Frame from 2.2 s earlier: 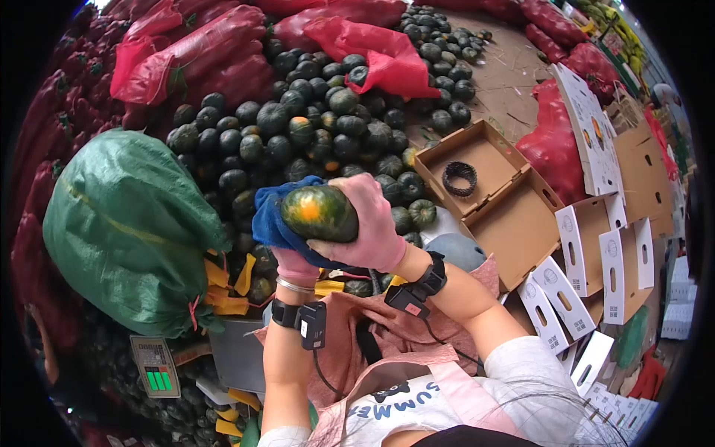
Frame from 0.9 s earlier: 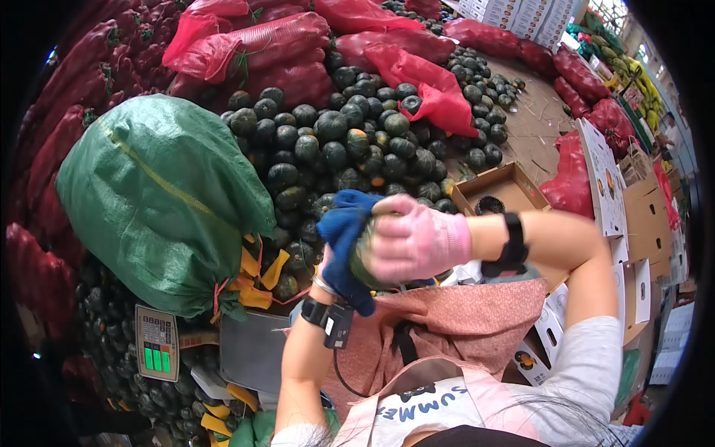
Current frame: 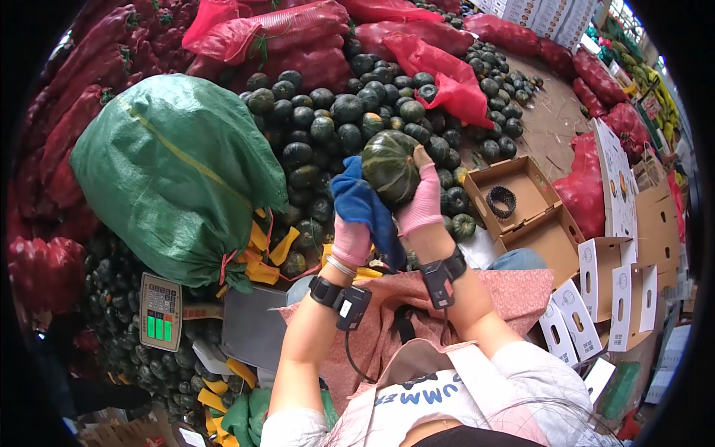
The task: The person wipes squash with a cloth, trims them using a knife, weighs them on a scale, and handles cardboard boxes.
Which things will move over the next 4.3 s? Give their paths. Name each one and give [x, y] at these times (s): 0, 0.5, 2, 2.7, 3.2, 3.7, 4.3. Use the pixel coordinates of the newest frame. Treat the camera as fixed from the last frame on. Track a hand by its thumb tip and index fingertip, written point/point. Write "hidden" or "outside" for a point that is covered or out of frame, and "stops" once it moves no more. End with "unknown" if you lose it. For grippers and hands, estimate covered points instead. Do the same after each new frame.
green squash with orange spot: [391, 165] [390, 245] hidden hidden hidden hidden hidden
blue cloth: [363, 207] [380, 298] [414, 212] [253, 225] [177, 145] stops
red-handled pruning shears: hidden hidden hidden [376, 254] [376, 254] [376, 254] [413, 234]
yellow foam net sleeve: hidden [357, 235] [357, 235] [357, 235] [357, 235] [357, 235] [387, 200]
left hand: [362, 183]/[364, 168] [374, 298]/[384, 291] [403, 223]/[403, 200] [232, 218]/[243, 209] [224, 232]/[224, 204] [314, 289]/[313, 273] [346, 271]/[338, 271]
right hand: [419, 148]/[403, 143] [383, 227]/[383, 233] [403, 241]/[399, 217] [440, 287]/[437, 257] [426, 283]/[430, 263] [380, 264]/[375, 239] [406, 240]/[420, 226]

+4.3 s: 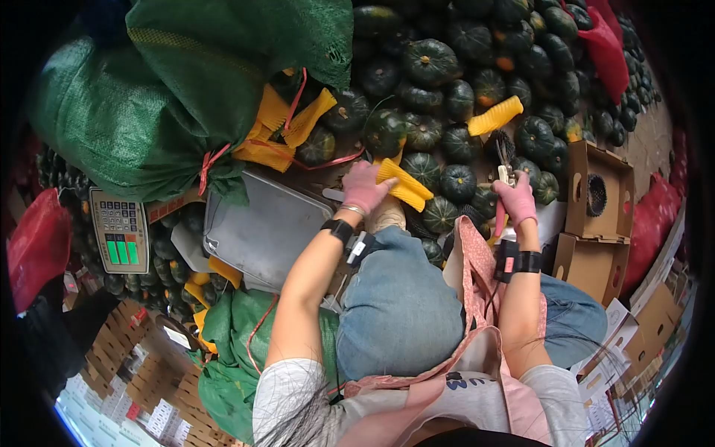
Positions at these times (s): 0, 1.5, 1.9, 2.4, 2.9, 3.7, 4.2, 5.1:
red-handled pruning shears: [505, 182] [293, 213] [283, 211] [278, 224] stops
pair of yellow foam net sleeves: [402, 184] [233, 255] stops
mottled green squash: hidden [414, 130] [407, 141] [377, 191] [371, 208] [364, 199] [551, 375] hidden
left hand: [395, 183]/[381, 174] [333, 225]/[306, 196] [313, 225]/[287, 197] [371, 196]/[382, 170] [368, 216]/[374, 187] [388, 189]/[354, 118] [567, 378]/[567, 361] [557, 360]/[565, 346]
right hand: [494, 185]/[514, 171] [411, 135]/[438, 113] [406, 156]/[418, 130] [389, 178]/[395, 164] [362, 86]/[366, 78] [655, 219]/[664, 209] [555, 380]/[558, 359] unknown

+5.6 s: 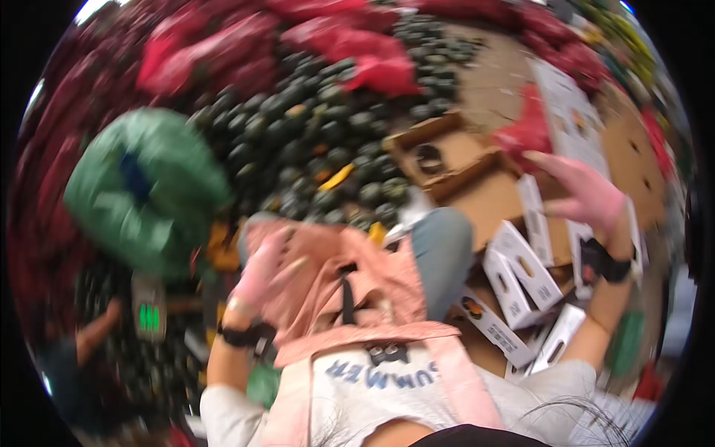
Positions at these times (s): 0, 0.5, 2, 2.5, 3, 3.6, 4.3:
green squash with orange patch: hidden hidden [316, 135] [316, 130] [301, 135] [307, 205] [312, 245]
left hand: [303, 264]/[292, 233] [263, 301]/[262, 281] [235, 222]/[239, 213] [240, 222]/[244, 212] [241, 235]/[245, 222] [275, 242]/[255, 212] [305, 242]/[307, 237]
right hand: [552, 210]/[534, 153] [496, 235]/[479, 184] [381, 105]/[379, 93] [307, 134]/[323, 131] [302, 143]/[305, 123] [305, 218]/[314, 189] [339, 233]/[343, 233]

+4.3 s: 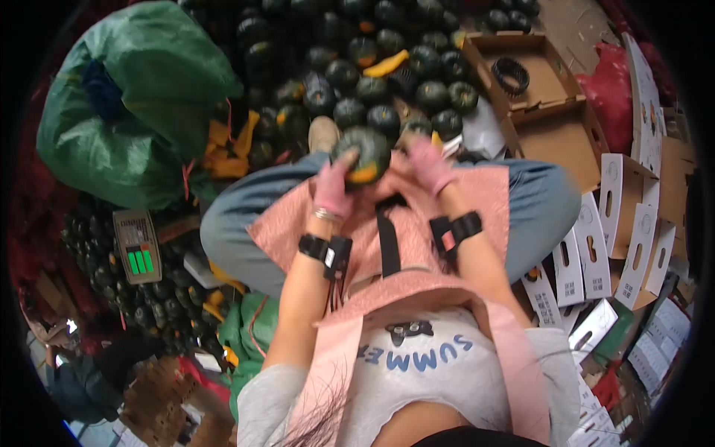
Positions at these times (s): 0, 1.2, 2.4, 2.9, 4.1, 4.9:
green squash with orange patch: [361, 156] [214, 209] [226, 243] [227, 251] [341, 275] [382, 254]
small knife with pale handle: hidden hidden hidden hidden [413, 236] [389, 197]
left hand: [353, 155]/[355, 144] [187, 230]/[197, 202] [226, 275]/[192, 227] [221, 287]/[199, 227] [331, 303]/[334, 230] [371, 287]/[372, 187]
right hand: [401, 144]/[404, 144] [373, 237]/[359, 226] [407, 230]/[394, 217] [423, 219]/[406, 202] [411, 214]/[389, 210] [420, 203]/[413, 187]

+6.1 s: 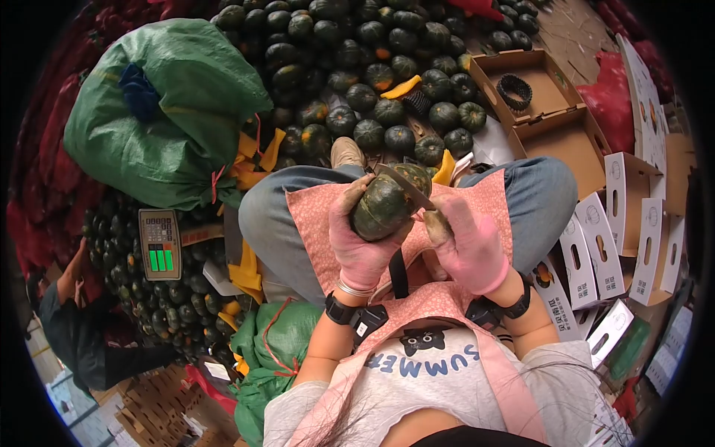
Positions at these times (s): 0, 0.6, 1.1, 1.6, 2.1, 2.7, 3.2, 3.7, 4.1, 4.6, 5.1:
green squash with orange patch: [390, 202] [369, 177] [367, 171] [367, 170] [363, 172] [365, 171] [367, 174] [370, 174] stops
small knife with pale handle: [418, 196] [379, 177] [377, 167] [388, 153] [387, 156] [389, 160] [389, 160] [396, 157] [390, 161] [391, 166] [391, 158]
left hand: [413, 222]/[362, 187] [398, 196]/[342, 164] [394, 187]/[341, 161] [393, 185]/[341, 159] [394, 184]/[339, 158] [392, 186]/[340, 160] [391, 187]/[342, 163] [396, 189]/[348, 161] [395, 191]/[349, 163] [399, 195]/[354, 164] [397, 193]/[356, 164]
right hand: [428, 222]/[430, 201] [404, 206]/[397, 188] [401, 192]/[393, 176] [413, 173]/[411, 156] [407, 187]/[398, 168] [402, 171]/[404, 172] [398, 175]/[395, 182] [404, 166]/[402, 173] [403, 170]/[403, 173] [406, 172]/[407, 171] [404, 163]/[405, 164]

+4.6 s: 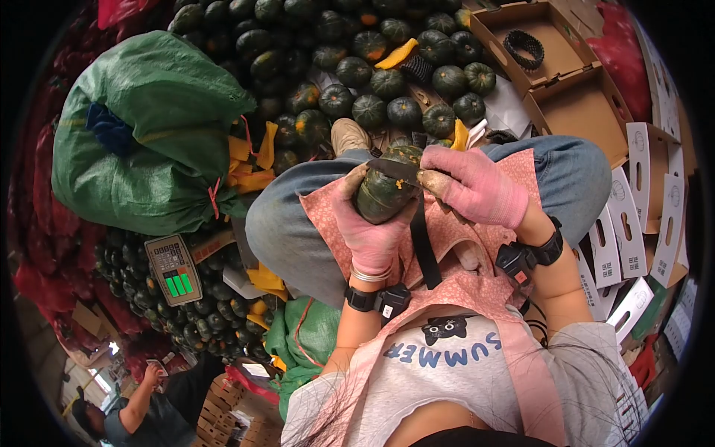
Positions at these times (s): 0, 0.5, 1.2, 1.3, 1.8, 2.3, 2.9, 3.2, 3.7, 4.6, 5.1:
green squash with orange patch: [389, 184] [387, 181] [389, 183] [387, 181] [384, 180] [390, 184] [405, 191] [392, 179] [408, 179] [395, 187] [388, 196]
small knife with pale handle: [407, 173] [405, 162] [404, 168] [403, 159] [398, 162] [402, 165] [401, 173] [438, 106] [428, 110] [429, 139] [401, 166]
left hand: [418, 200]/[361, 173] [415, 196]/[363, 169] [414, 199]/[364, 169] [414, 198]/[363, 166] [409, 196]/[360, 166] [411, 200]/[366, 169] [413, 206]/[385, 168] [405, 198]/[363, 164] [438, 214]/[397, 186] [391, 204]/[389, 160] [393, 218]/[381, 168]
right hand: [426, 181]/[426, 176] [421, 168]/[423, 166] [423, 170]/[425, 171] [421, 167]/[423, 170] [416, 169]/[418, 166] [419, 172]/[421, 166] [422, 168]/[427, 158] [442, 114]/[448, 116] [436, 132]/[437, 129] [443, 150]/[455, 149] [418, 165]/[426, 151]

